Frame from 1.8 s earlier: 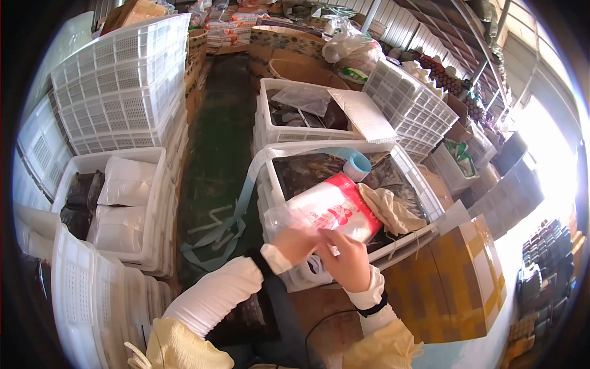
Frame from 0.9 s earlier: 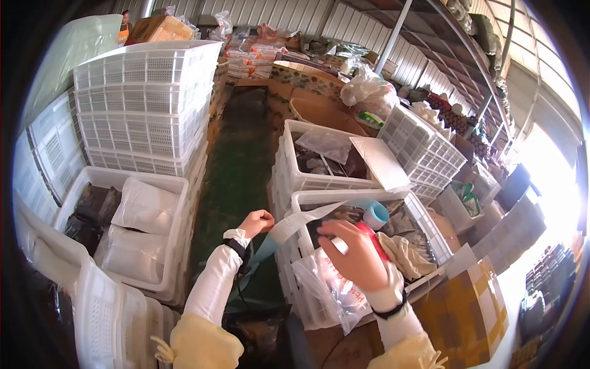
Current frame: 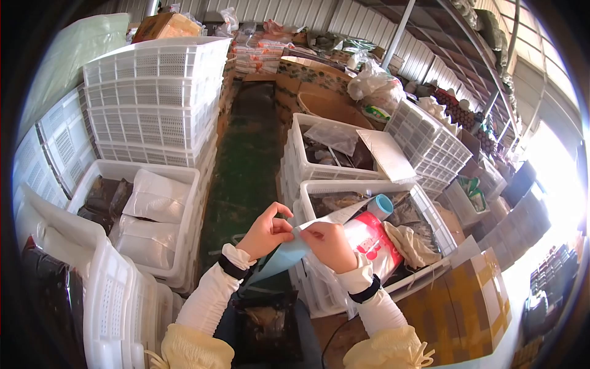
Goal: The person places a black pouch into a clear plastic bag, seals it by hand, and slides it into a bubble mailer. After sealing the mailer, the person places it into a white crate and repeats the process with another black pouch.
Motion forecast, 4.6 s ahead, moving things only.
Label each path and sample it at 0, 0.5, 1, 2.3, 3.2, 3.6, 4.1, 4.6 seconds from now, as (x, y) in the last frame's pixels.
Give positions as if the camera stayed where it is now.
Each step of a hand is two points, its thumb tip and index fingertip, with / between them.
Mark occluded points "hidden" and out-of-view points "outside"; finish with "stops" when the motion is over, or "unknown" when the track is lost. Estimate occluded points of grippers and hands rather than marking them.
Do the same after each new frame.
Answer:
clear zip bag: hidden hidden hidden hidden hidden (348, 267) (354, 269) (361, 271)
white label sticker: (305, 230) (277, 266) (258, 307) (271, 331) stops
blue label backing strip: (291, 247) (294, 227) stops
left hand: (292, 238)/(289, 217) (259, 253)/(271, 259) (232, 309)/(234, 298) (267, 338)/(264, 317) outside/(303, 359) (345, 275)/(344, 269) (350, 273)/(348, 272) (356, 275)/(355, 271)
right hand: (303, 234)/(306, 233) (283, 290)/(282, 282) (268, 312)/(274, 312) (280, 337)/(276, 322) (355, 291)/(361, 281) (364, 281)/(365, 275) (377, 274)/(377, 270) (377, 273)/(380, 265)

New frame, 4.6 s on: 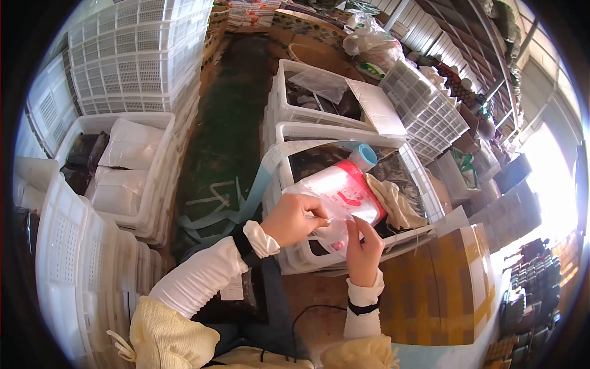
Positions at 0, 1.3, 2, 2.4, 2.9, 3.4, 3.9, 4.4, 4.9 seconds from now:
clear zip bag: (332, 220) (167, 214) (190, 201) (224, 201) (225, 219) (235, 214) (213, 189) (210, 205) (218, 199)
red-printed pack of plastic bags: (341, 197) (330, 205) stops
left hand: (324, 224)/(325, 219) (98, 110)/(104, 116) (151, 148)/(144, 142) (243, 242)/(230, 223) (219, 214)/(219, 210) (213, 205)/(212, 204) (184, 187)/(182, 190) (175, 184)/(174, 185) (205, 215)/(190, 189)
right hand: (351, 225)/(354, 216) (218, 285)/(224, 236) (248, 229)/(243, 235) (241, 207)/(242, 219) (223, 207)/(232, 213) (226, 215)/(234, 217) (233, 213)/(234, 225) (240, 212)/(246, 223) (237, 202)/(245, 194)

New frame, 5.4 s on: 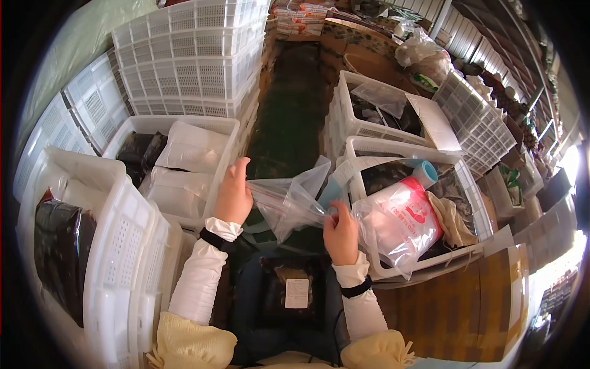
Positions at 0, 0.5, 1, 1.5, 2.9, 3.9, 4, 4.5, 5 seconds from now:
clear zip bag: (289, 203) (291, 211) (270, 195) (283, 209) (277, 192) (281, 189) (284, 185) (254, 212) (254, 244)
white label sticker: (297, 293) (297, 293) (297, 293) (297, 293) (297, 293) (297, 293) (297, 293) (297, 293) (282, 306)
left hand: (245, 186)/(249, 160) (286, 183)/(285, 176) (247, 169)/(243, 161) (272, 209)/(273, 211) (230, 174)/(227, 166) (249, 179)/(248, 176) (261, 184)/(259, 179) (220, 199)/(221, 198) (234, 269)/(238, 271)
right hand: (329, 219)/(332, 206) (312, 203)/(313, 197) (301, 227)/(302, 220) (318, 228)/(318, 224) (329, 222)/(329, 217) (311, 212)/(320, 185) (307, 215)/(315, 187) (324, 277)/(336, 257) (304, 300)/(314, 278)

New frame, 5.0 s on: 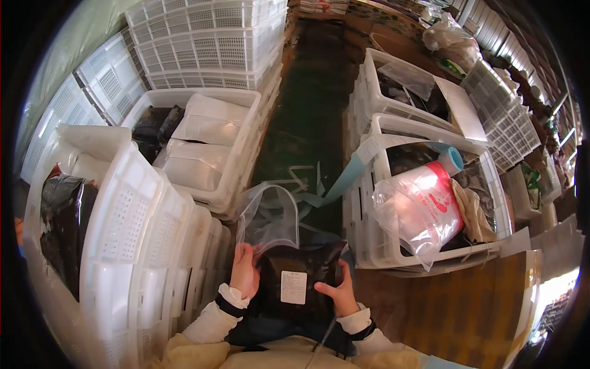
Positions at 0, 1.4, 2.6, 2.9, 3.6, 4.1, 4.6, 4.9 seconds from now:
black pouch: (295, 282) (335, 264) (319, 272) (322, 264) (377, 243) (485, 231) (363, 183) (260, 125)
clear zip bag: (269, 220) (301, 200) (272, 215) (266, 222) (248, 248) (368, 318) (371, 289) (331, 237)
white label sticker: (293, 287) (334, 273) (334, 270) (323, 265) (366, 254) (474, 240) (300, 193) (202, 153)
left hand: (246, 245)/(250, 247) (295, 177)/(287, 173) (251, 209)/(245, 209) (238, 212)/(234, 213) (295, 253)/(290, 200) (356, 298)/(388, 175) (307, 272)/(322, 205) (233, 230)/(255, 180)
right hand: (317, 283)/(329, 260) (368, 286)/(367, 256) (369, 277)/(342, 261) (356, 282)/(355, 257) (407, 285)/(395, 247) (550, 272)/(540, 197) (442, 150)/(392, 117) (431, 319)/(463, 248)

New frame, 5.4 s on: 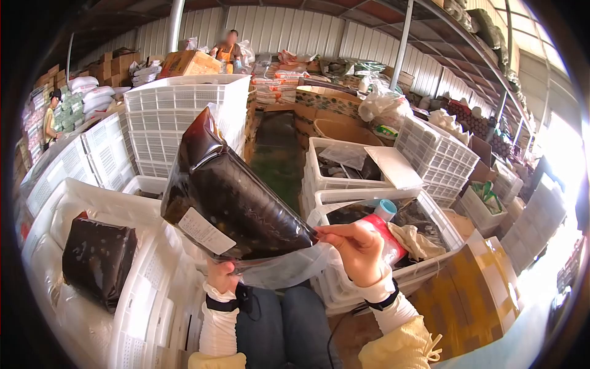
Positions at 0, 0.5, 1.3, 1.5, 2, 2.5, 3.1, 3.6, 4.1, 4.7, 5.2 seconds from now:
black pouch: (229, 198) (235, 212) (264, 258) (283, 272) (284, 288) (284, 292) (285, 295) (279, 289) (281, 306) stops
clear zip bag: (272, 256) (274, 268) (273, 277) (282, 279) (284, 292) (285, 285) (285, 287) (278, 279) (280, 295) (278, 301) (279, 302)
white label sticker: (206, 232) (209, 246) (266, 288) (284, 303) (290, 311) (286, 310) (285, 310) (282, 305) (286, 322) (279, 305) (281, 300)
left hand: (230, 265)/(221, 232) (228, 278)/(229, 251) (262, 306)/(241, 263) (272, 311)/(252, 264) (281, 309)/(258, 271) (276, 291)/(259, 273) (246, 288)/(253, 257) (267, 289)/(256, 268) (255, 279)/(256, 277) (251, 268)/(257, 269) (262, 278)/(262, 276)
right hand: (327, 237)/(324, 230) (324, 262)/(324, 254) (297, 288)/(305, 258) (310, 291)/(314, 252) (313, 281)/(312, 265) (312, 269)/(312, 269) (332, 276)/(318, 268) (292, 288)/(296, 267) (298, 283)/(299, 271) (295, 266)/(291, 271) (317, 323)/(323, 325)

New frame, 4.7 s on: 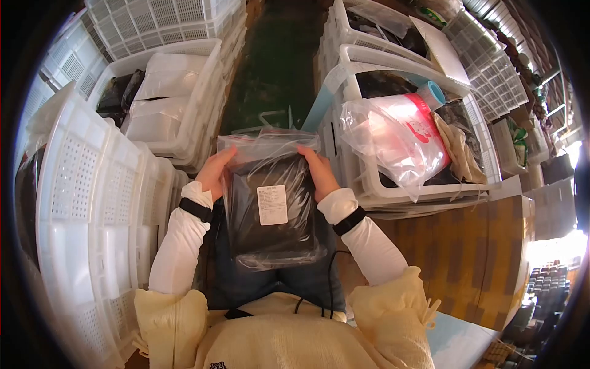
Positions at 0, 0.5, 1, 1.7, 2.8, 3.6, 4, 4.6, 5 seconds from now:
black pouch: (271, 207) (272, 206) (273, 207) (274, 209) (278, 210) (298, 197) (281, 196) (276, 196) (265, 198)
clear zip bag: (271, 198) (271, 200) (273, 203) (273, 203) (274, 199) (296, 186) (279, 190) (273, 192) (261, 193)
white label sticker: (272, 205) (275, 198) (271, 199) (277, 203) (285, 205) (324, 202) (313, 197) (304, 195) (285, 192)
left hand: (234, 148)/(243, 148) (248, 163)/(249, 159) (230, 156)/(231, 157) (238, 171)/(240, 166) (249, 215)/(239, 188) (257, 268)/(257, 241) (234, 262)/(234, 264) (234, 243)/(220, 229) (229, 246)/(217, 235)
right hand: (300, 147)/(293, 151) (322, 237)/(329, 238) (338, 257)/(335, 262) (336, 246)/(332, 250) (296, 189)/(309, 177) (348, 176)/(331, 170) (341, 174)/(328, 169) (336, 173)/(321, 170) (316, 165)/(303, 166)

